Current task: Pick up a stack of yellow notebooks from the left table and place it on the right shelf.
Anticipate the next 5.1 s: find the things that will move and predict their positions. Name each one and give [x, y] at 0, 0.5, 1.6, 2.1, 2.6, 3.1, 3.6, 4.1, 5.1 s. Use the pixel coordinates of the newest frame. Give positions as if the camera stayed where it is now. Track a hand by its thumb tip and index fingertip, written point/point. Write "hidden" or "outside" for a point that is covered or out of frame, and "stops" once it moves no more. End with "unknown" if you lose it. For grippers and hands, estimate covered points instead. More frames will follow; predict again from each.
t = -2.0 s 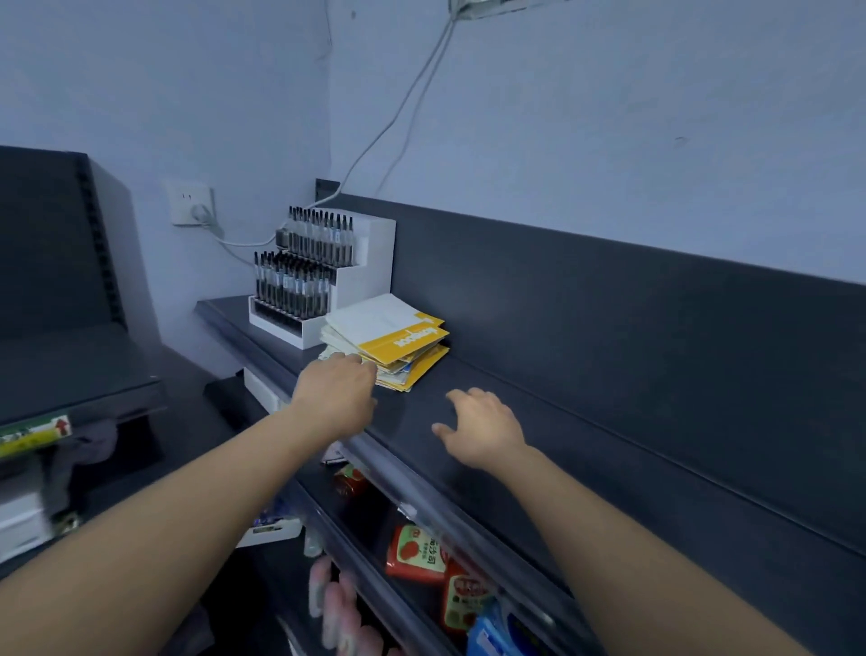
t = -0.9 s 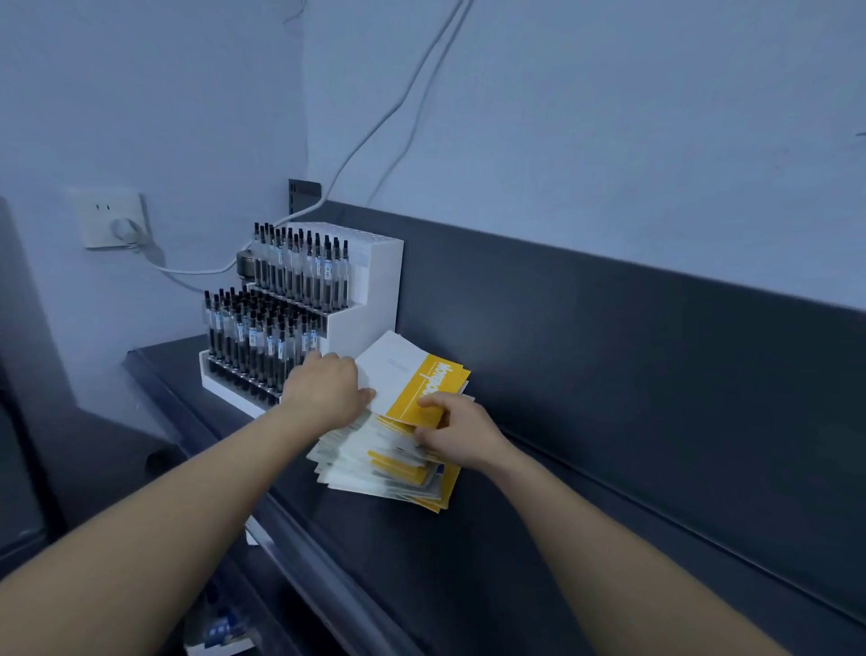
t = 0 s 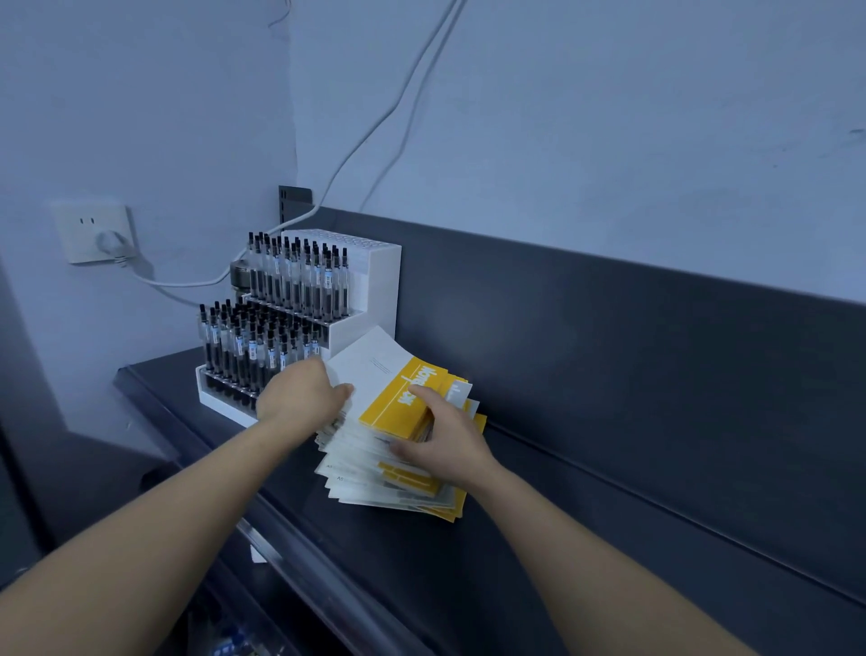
stack of yellow and white notebooks: [383, 383] [377, 379] [370, 411] [368, 410] [372, 405] [426, 426] [632, 530] outside hidden
left hand: [346, 379]/[322, 377] [335, 387]/[308, 400] [312, 414]/[301, 447] [317, 412]/[297, 431] [318, 418]/[311, 419] [381, 458]/[384, 456] [552, 541]/[564, 535] outside unknown
right hand: [388, 438]/[409, 379] [381, 413]/[419, 388] [411, 475]/[440, 406] [408, 472]/[439, 409] [437, 413]/[445, 426] [494, 444]/[493, 434] [763, 604]/[742, 596] outside unknown

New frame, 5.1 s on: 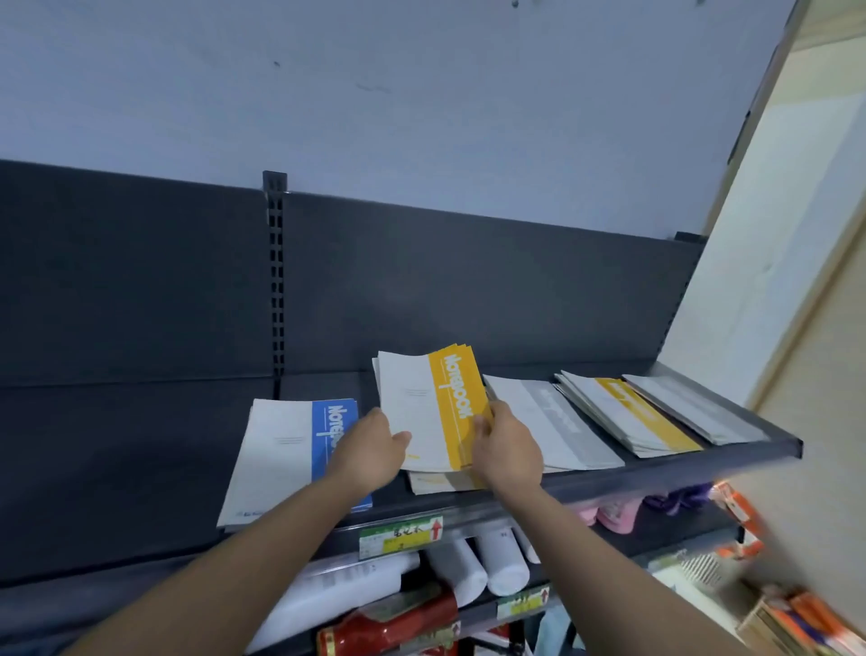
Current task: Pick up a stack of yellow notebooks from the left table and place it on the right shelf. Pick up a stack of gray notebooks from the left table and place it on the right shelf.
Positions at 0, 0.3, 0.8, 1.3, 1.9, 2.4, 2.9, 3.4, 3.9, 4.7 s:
stack of yellow and white notebooks: [432, 410] [443, 433] [445, 437] [452, 433] stops
left hand: [403, 424]/[390, 426] [424, 443]/[403, 444] [419, 440]/[395, 452] [269, 456]/[252, 435] outside outside outside outside outside outside
right hand: [484, 411]/[487, 416] [491, 423]/[499, 426] [492, 441]/[493, 438] [368, 441]/[369, 415] [8, 562]/[18, 503] outside outside outside outside outside

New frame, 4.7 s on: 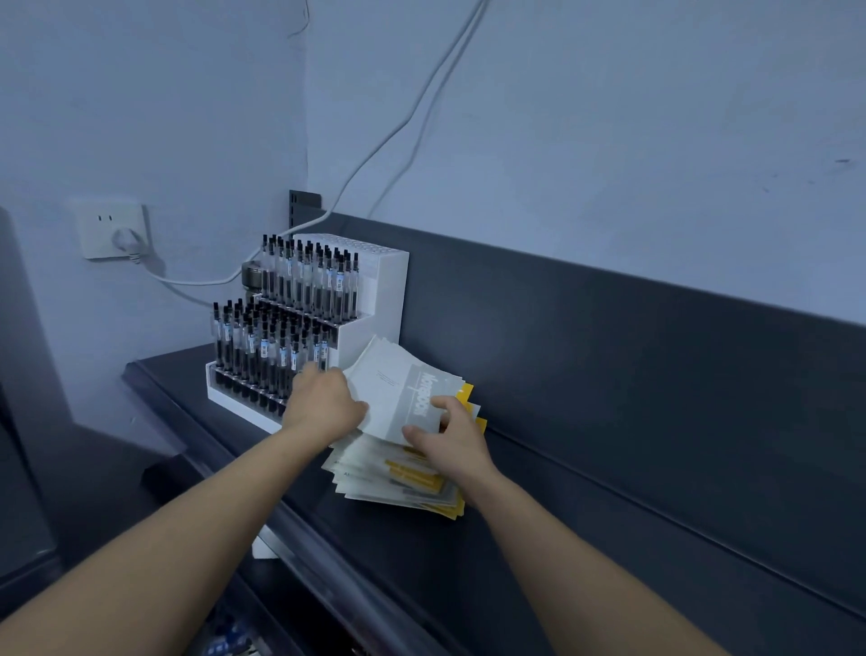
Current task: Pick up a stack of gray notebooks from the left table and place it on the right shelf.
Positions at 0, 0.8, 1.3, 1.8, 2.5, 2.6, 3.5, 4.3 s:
stack of gray and white notebooks: [402, 394] [403, 398] [397, 407] [413, 394] [548, 471] [583, 488] outside hidden
left hand: [363, 400]/[340, 384] [382, 422]/[355, 413] [353, 404]/[352, 421] [372, 398]/[370, 407] [494, 470]/[489, 463] [530, 486]/[524, 482] outside unknown
right hand: [404, 424]/[430, 395] [418, 418]/[436, 397] [435, 429]/[448, 402] [454, 412]/[459, 424] [618, 508]/[613, 495] [663, 530]/[657, 516] outside unknown

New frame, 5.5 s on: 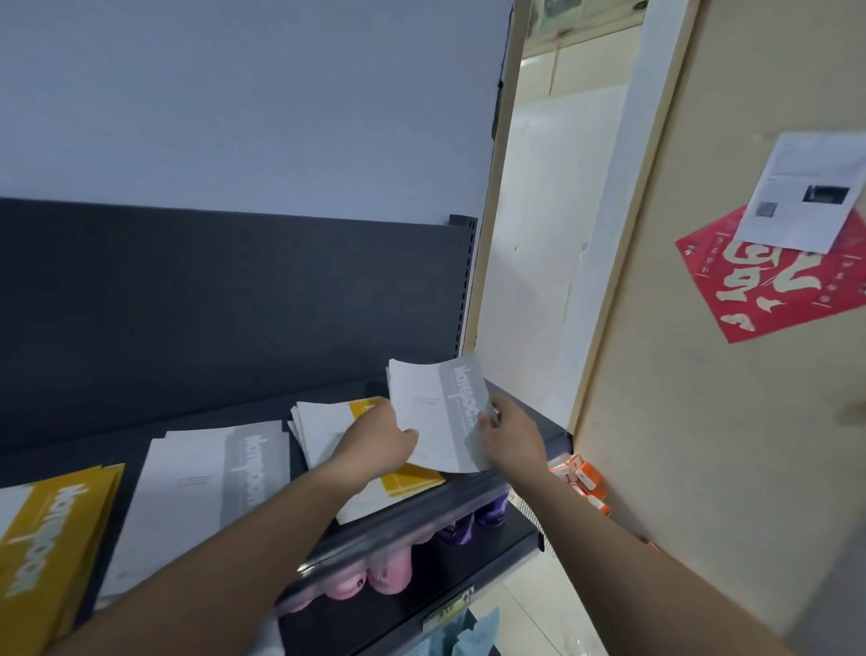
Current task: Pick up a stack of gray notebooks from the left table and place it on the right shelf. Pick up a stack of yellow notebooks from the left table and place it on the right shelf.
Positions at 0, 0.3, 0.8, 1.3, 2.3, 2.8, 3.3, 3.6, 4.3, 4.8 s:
left hand: [410, 426]/[415, 416] [444, 425]/[430, 426] [465, 435]/[439, 435] [387, 420]/[362, 412] unknown
right hand: [484, 411]/[482, 407] [495, 403]/[489, 400] [491, 408]/[495, 411] [439, 404]/[436, 388] outside unknown

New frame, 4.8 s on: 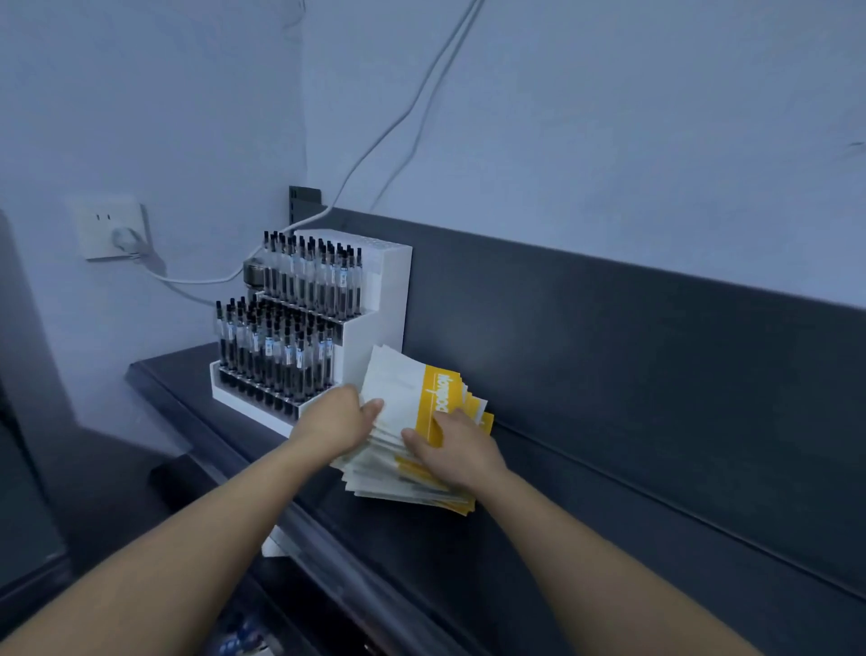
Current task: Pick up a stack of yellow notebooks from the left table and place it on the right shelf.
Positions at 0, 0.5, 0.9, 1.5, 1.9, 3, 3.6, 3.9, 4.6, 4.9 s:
stack of yellow and white notebooks: [411, 399] [403, 402] [390, 407] [391, 420] [394, 414] [539, 475] outside outside hidden hidden
left hand: [379, 395]/[354, 401] [372, 399]/[346, 411] [344, 403]/[335, 417] [342, 423]/[342, 446] [345, 418]/[338, 424] [461, 487]/[471, 480] outside outside unknown
right hand: [403, 427]/[427, 431] [393, 431]/[420, 433] [399, 435]/[438, 394] [391, 478]/[444, 399] [393, 473]/[432, 421] [573, 537]/[618, 482] outside unknown

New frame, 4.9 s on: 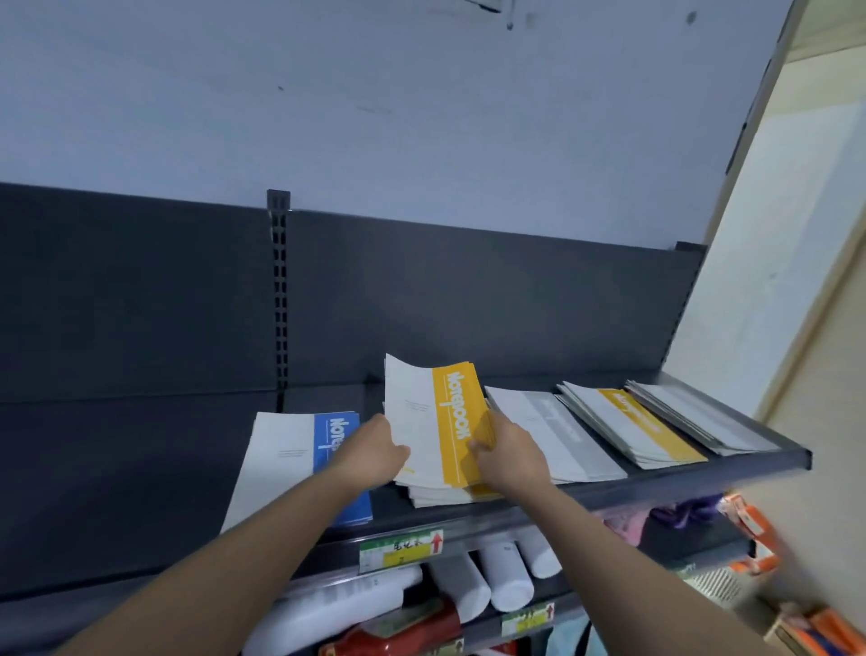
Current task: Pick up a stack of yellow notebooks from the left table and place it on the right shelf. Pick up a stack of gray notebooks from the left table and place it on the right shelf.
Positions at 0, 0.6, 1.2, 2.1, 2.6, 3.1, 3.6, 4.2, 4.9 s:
stack of yellow and white notebooks: [437, 422] [455, 446] [468, 449] hidden hidden hidden hidden hidden hidden
left hand: [402, 443]/[397, 442] [427, 454]/[402, 460] [224, 499]/[202, 474] outside unknown
right hand: [473, 437]/[480, 430] [494, 454]/[495, 450] [343, 457]/[338, 418] outside outside outside outside outside outside

